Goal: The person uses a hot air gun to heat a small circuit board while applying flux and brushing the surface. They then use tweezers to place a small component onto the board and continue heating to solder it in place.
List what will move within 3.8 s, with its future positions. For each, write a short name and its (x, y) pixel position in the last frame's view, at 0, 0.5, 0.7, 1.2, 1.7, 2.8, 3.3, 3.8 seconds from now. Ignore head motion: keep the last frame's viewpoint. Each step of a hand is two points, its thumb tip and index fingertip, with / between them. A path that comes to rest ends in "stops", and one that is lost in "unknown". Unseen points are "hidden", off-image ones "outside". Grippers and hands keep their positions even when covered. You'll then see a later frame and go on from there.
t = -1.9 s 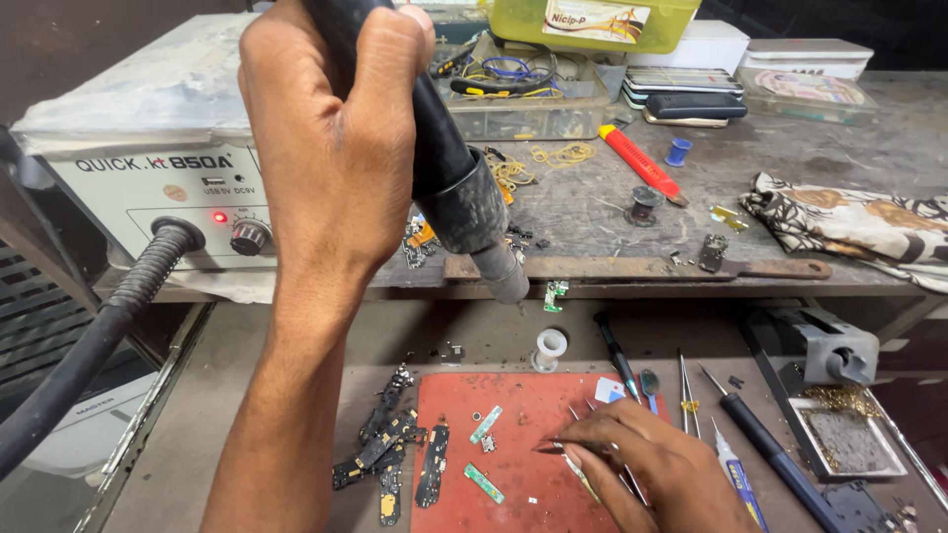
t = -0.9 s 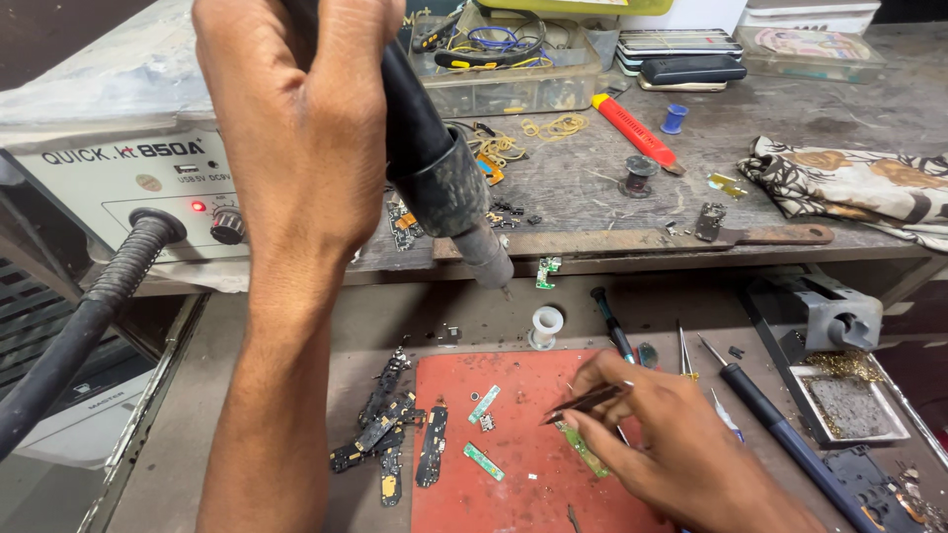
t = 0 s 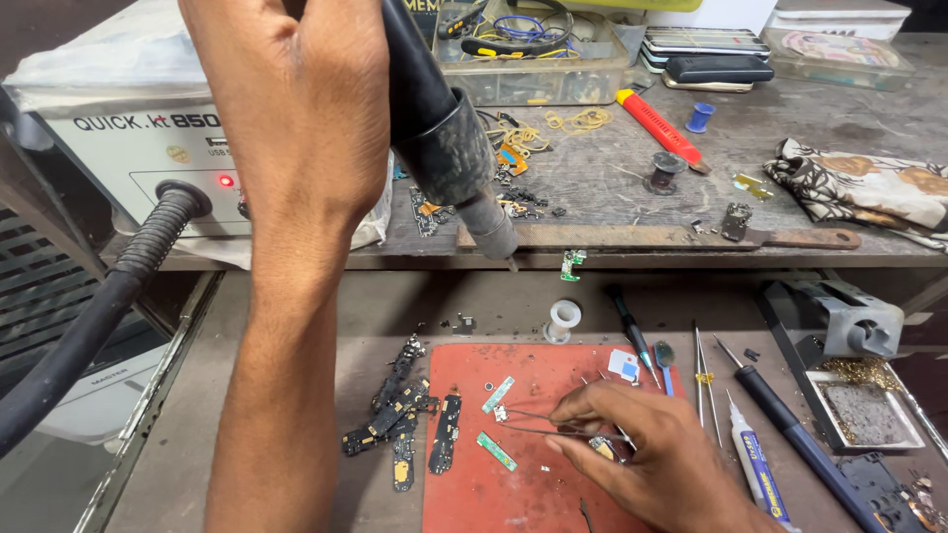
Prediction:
black metal tweezers: (563, 429) (564, 451) (579, 445) (592, 440) (598, 416) (654, 440) (624, 418) (619, 409)
small silver connector component: (501, 413) (507, 415) (517, 415) (526, 406) (530, 397) (542, 409) stops
left hand: outside/(327, 59) outside/(329, 56) outside/(334, 62) outside/(332, 58) outside/(337, 55) outside/(353, 40) outside/(368, 37) outside/(365, 37)
right hand: (561, 448)/(567, 422) (554, 462)/(569, 442) (572, 457)/(581, 437) (588, 451)/(592, 431) (593, 432)/(596, 406) (627, 452)/(631, 434) (614, 438)/(607, 419) (600, 424)/(604, 400)

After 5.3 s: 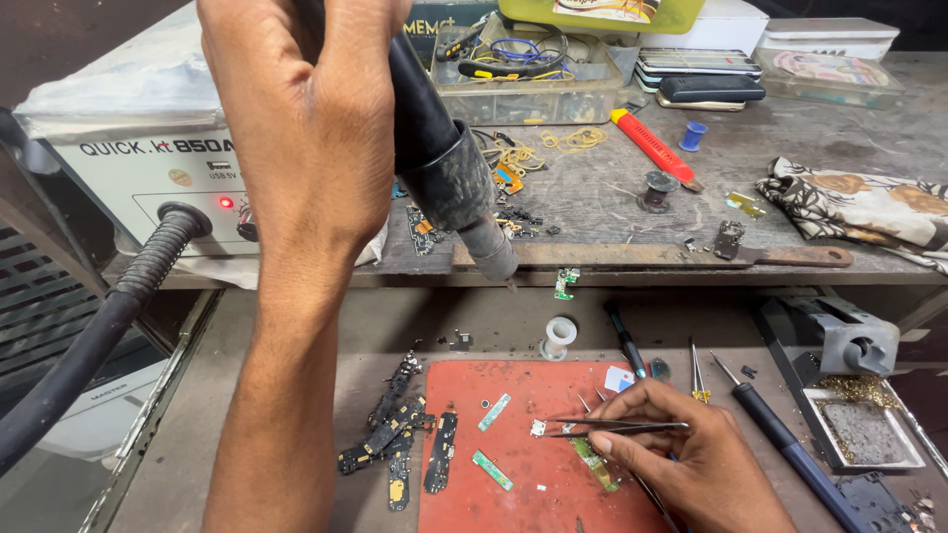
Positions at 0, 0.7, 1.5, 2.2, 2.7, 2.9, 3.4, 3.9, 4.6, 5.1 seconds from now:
black hot air gun: (422, 121) (453, 108) (504, 92) (516, 94) (523, 104) (511, 98) (505, 96) stops
black metal tweezers: (618, 426) (732, 287) (690, 230) (683, 222) (675, 222) stops
small silver connector component: (538, 428) (611, 304) (580, 265) (581, 270) (572, 265) stops
left hand: outside/(371, 56) outside/(403, 27) outside/(464, 4) outside outside outside outside outside stops
right hand: (598, 440)/(608, 416) (736, 293)/(773, 268) (688, 241)/(731, 200) (667, 246)/(694, 205) (652, 244)/(683, 204) (648, 247)/(680, 209) (651, 252)/(679, 212) stops

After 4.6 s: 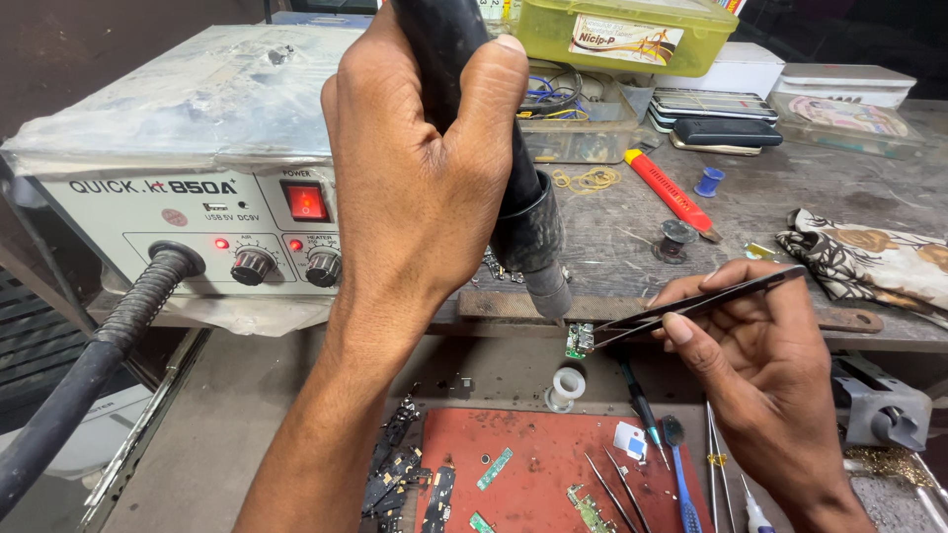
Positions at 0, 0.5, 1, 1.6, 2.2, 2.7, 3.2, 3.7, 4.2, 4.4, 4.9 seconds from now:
black hot air gun: (520, 172) (520, 171) (520, 172) (516, 171) (514, 172) (539, 188) (560, 209) (561, 209) (529, 140) (534, 141) (539, 144)
left hand: (502, 44)/(487, 79) (503, 42)/(485, 73) (501, 39)/(483, 76) (498, 41)/(480, 78) (496, 43)/(479, 80) (527, 55)/(516, 65) (568, 79)/(553, 69) (569, 84)/(559, 67) (582, 91)/(570, 77) (585, 100)/(566, 96) (591, 105)/(573, 96)

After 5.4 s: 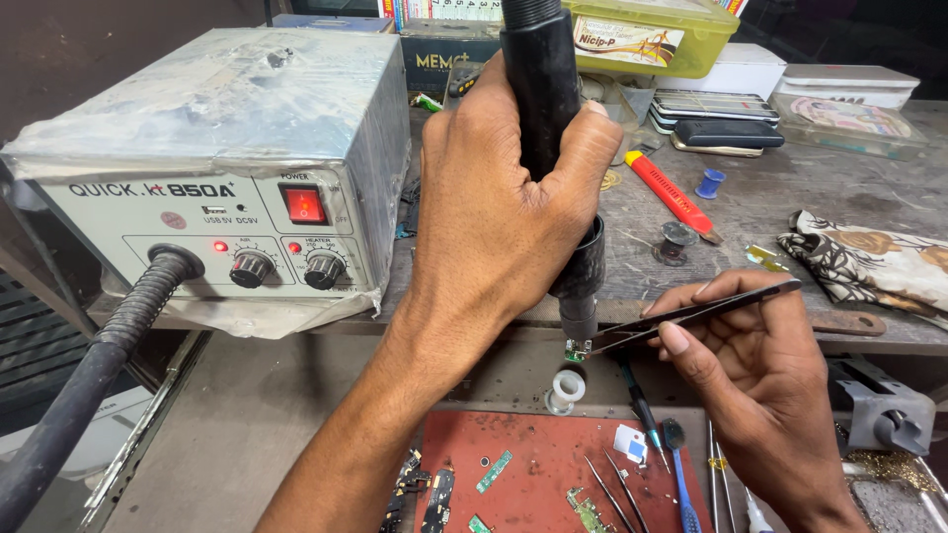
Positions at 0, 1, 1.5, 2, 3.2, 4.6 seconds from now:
black hot air gun: (545, 145) (546, 145) (547, 145) (540, 143) (523, 137) (534, 146)
black metal tweezers: (696, 314) (713, 312) (711, 319) (702, 325) (718, 334) (708, 331)
left hand: (599, 107)/(578, 96) (600, 107)/(576, 100) (599, 107)/(577, 97) (595, 100)/(576, 90) (579, 86)/(562, 70) (592, 99)/(569, 100)
right hand: (674, 338)/(703, 296) (711, 325)/(733, 295) (713, 313)/(727, 302) (707, 316)/(717, 307) (711, 336)/(742, 316) (701, 337)/(731, 313)

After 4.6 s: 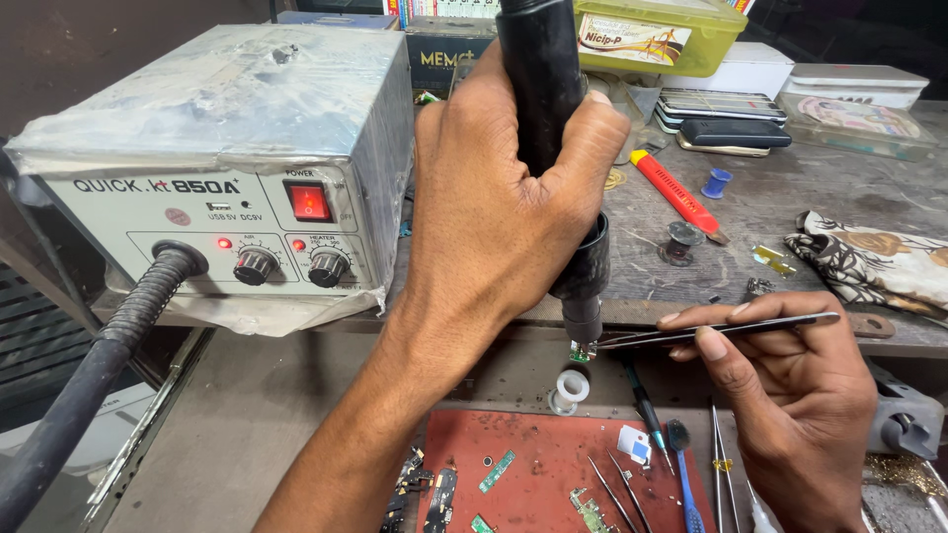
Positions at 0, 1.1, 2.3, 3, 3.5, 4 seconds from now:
black hot air gun: (545, 142) (574, 155) (562, 154) stops
left hand: (606, 95)/(580, 96) (637, 111)/(602, 106) (621, 109)/(591, 99) (637, 115)/(605, 104) stops

